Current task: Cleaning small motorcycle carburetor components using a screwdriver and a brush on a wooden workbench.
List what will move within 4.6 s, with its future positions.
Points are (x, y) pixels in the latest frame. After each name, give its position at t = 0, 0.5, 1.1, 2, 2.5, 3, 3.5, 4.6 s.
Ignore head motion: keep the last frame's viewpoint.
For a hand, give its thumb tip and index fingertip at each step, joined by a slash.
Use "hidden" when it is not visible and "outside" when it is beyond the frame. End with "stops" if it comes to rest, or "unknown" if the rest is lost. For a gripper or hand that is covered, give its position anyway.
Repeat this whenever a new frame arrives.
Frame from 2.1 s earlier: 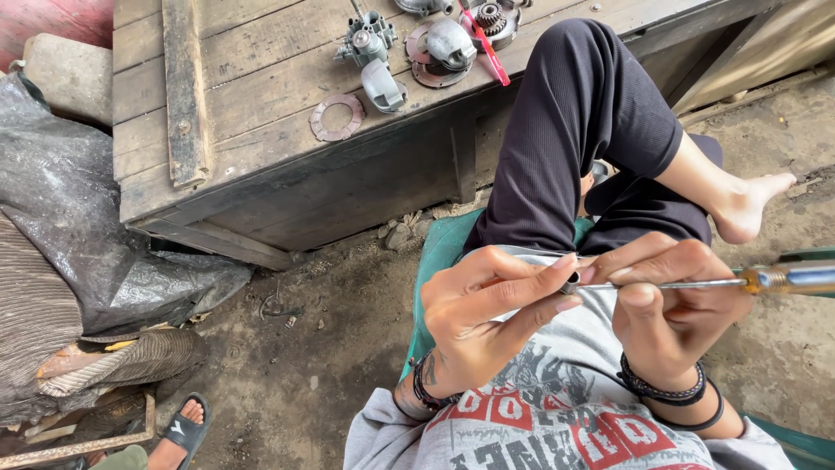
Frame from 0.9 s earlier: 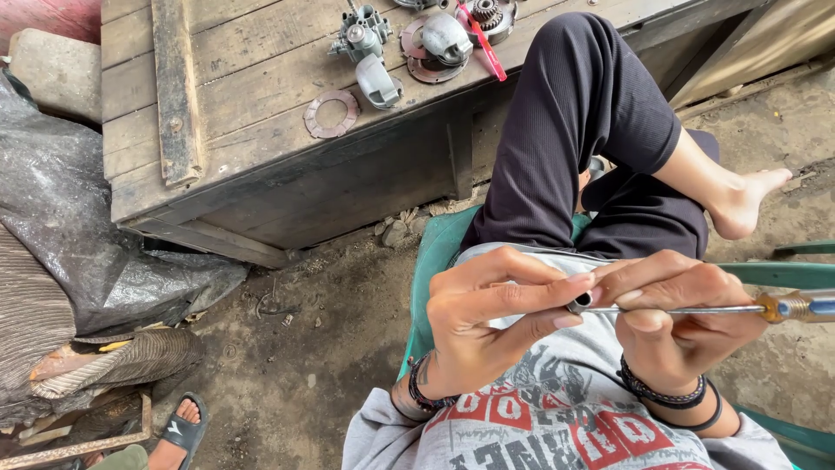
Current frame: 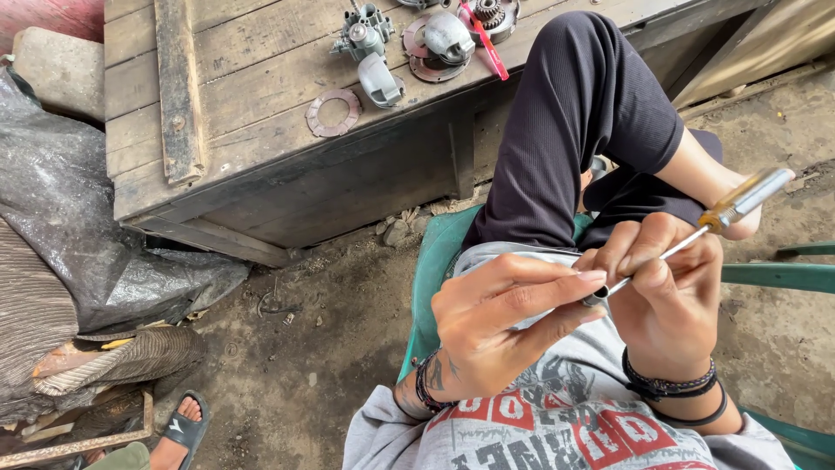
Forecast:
amber-handled screwdriver: (698, 234) (746, 277) (754, 316) (769, 345) (773, 344) (772, 349) (758, 363) (768, 346)
small hollow metal cylinder (throttle slide): (595, 296) (600, 297) (587, 303) (602, 320) (604, 328) (605, 340) (603, 340) (607, 352)
left hand: (598, 309)/(589, 283) (603, 314)/(598, 275) (592, 328)/(582, 284) (601, 342)/(597, 305) (604, 343)/(600, 318) (602, 354)/(600, 328) (606, 362)/(599, 325) (603, 379)/(605, 338)
right hand: (652, 271)/(659, 273) (680, 299)/(647, 289) (689, 326)/(658, 314) (691, 343)/(655, 322) (689, 343)/(657, 326) (705, 355)/(656, 338) (665, 364)/(647, 348) (696, 358)/(656, 341)

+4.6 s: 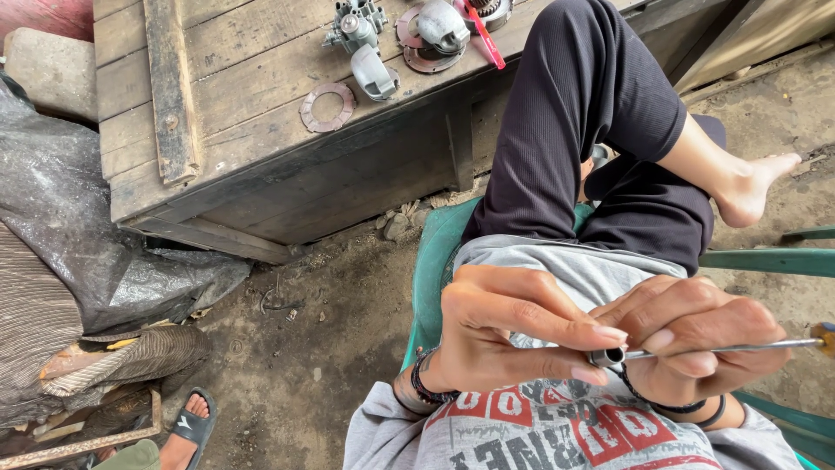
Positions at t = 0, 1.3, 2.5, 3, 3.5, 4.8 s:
amber-handled screwdriver: (775, 345) (770, 382) (780, 377) (755, 401) (749, 405) (755, 408)
small hollow metal cylinder (throttle slide): (607, 355) (608, 361) (613, 360) (594, 344) (592, 346) (595, 364)
left hand: (603, 382)/(605, 341) (607, 386)/(602, 346) (607, 387)/(607, 344) (591, 366)/(583, 335) (588, 364)/(580, 337) (575, 370)/(581, 354)
right hand: (700, 358)/(659, 340) (687, 383)/(650, 366) (703, 381)/(667, 362) (661, 367)/(642, 366) (677, 382)/(641, 364) (648, 394)/(650, 381)

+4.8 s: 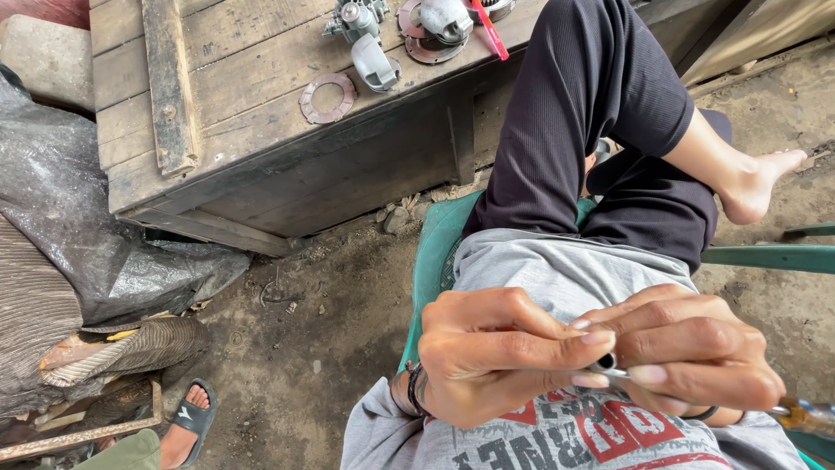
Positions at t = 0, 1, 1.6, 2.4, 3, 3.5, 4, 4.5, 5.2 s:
amber-handled screwdriver: (763, 407) (772, 397) (780, 371) (781, 370) (794, 362) (798, 381) (800, 369) (791, 363) (797, 385)
small hollow metal cylinder (throttle slide): (601, 362) (610, 356) (614, 351) (611, 354) (619, 364) (614, 372) (618, 377) (622, 383) (618, 374)
left hand: (580, 367)/(587, 352) (594, 363)/(599, 341) (602, 368)/(612, 334) (593, 363)/(614, 331) (594, 369)/(621, 342) (608, 390)/(615, 354) (603, 390)/(618, 357) (601, 395)/(622, 366) (610, 397)/(614, 355)
right hand: (653, 392)/(656, 379) (732, 409)/(650, 368) (703, 381)/(670, 355) (735, 408)/(660, 357) (730, 398)/(663, 356) (739, 400)/(665, 368) (733, 402)/(680, 372) (703, 393)/(671, 377) (727, 392)/(664, 373)

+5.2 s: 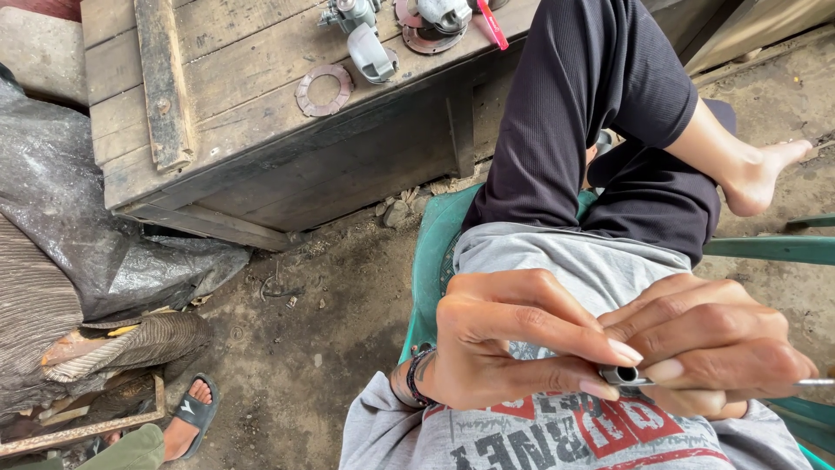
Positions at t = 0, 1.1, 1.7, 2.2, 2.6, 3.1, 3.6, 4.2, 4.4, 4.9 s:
amber-handled screwdriver: (804, 383) (788, 421) (783, 414) (786, 369) (796, 376) (794, 399) (779, 391) (775, 381) (772, 375) (775, 350)
small hollow metal cylinder (throttle slide): (620, 373) (595, 361) (592, 362) (604, 359) (609, 370) (609, 362) (603, 345) (598, 329) (605, 338) (603, 353)
left hand: (611, 397)/(616, 355) (594, 386)/(588, 344) (597, 387)/(585, 347) (601, 385)/(596, 344) (604, 394)/(604, 355) (603, 388)/(600, 344) (605, 373)/(603, 322) (601, 362)/(596, 305) (597, 359)/(601, 326) (591, 364)/(602, 340)
right hand: (731, 390)/(667, 370) (658, 400)/(656, 372) (658, 406)/(648, 373) (737, 397)/(661, 360) (725, 397)/(660, 361) (652, 386)/(669, 373) (680, 358)/(678, 357) (691, 359)/(676, 352) (691, 363)/(670, 347) (686, 360)/(656, 344)

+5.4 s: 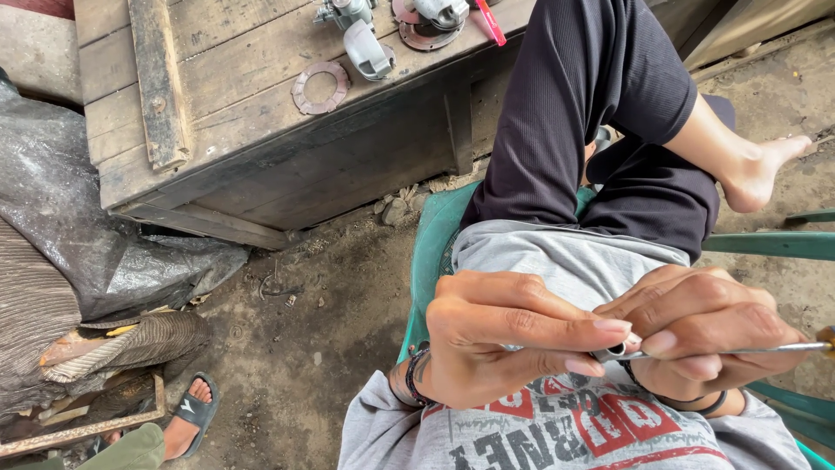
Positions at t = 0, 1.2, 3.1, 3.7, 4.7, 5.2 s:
amber-handled screwdriver: (781, 347) (791, 361) (718, 379) (569, 254) (781, 348) (792, 356)
small hollow metal cylinder (throttle slide): (609, 351) (613, 357) hidden (395, 281) (613, 323) (613, 316)
left hand: (596, 361)/(606, 337) (581, 354)/(610, 339) (436, 427)/(563, 436) (397, 286)/(417, 261) (568, 327)/(596, 323) (549, 304)/(597, 319)
right hand: (704, 357)/(663, 344) (728, 380)/(669, 353) (792, 401)/(745, 367) (505, 229)/(480, 241) (760, 360)/(675, 341) (723, 359)/(667, 334)

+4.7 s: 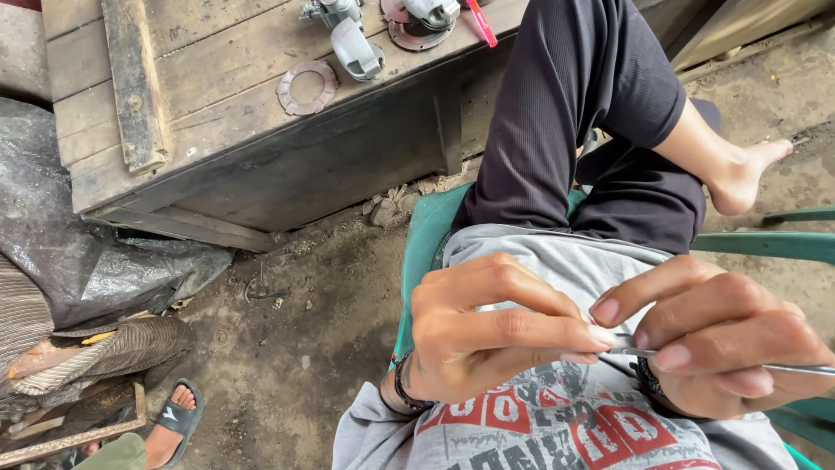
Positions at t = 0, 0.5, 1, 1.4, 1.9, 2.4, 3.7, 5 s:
amber-handled screwdriver: (788, 367) (799, 375) (798, 360) (796, 383) (794, 364) (794, 380) (790, 372) (793, 357)
small hollow metal cylinder (throttle slide): (618, 343) (619, 336) (623, 353) (606, 352) (619, 360) (616, 365) (615, 364) (600, 336)
left hand: (572, 346)/(600, 342) (552, 323)/(602, 339) (557, 321)/(611, 343) (573, 345)/(605, 333) (558, 355)/(594, 358) (567, 365)/(599, 366) (556, 350)/(589, 353) (581, 355)/(559, 312)
right hand: (769, 380)/(677, 356) (729, 378)/(669, 348) (716, 372)/(652, 356) (653, 355)/(639, 359) (737, 378)/(667, 363) (720, 390)/(651, 368) (672, 375)/(607, 363) (750, 369)/(666, 347)

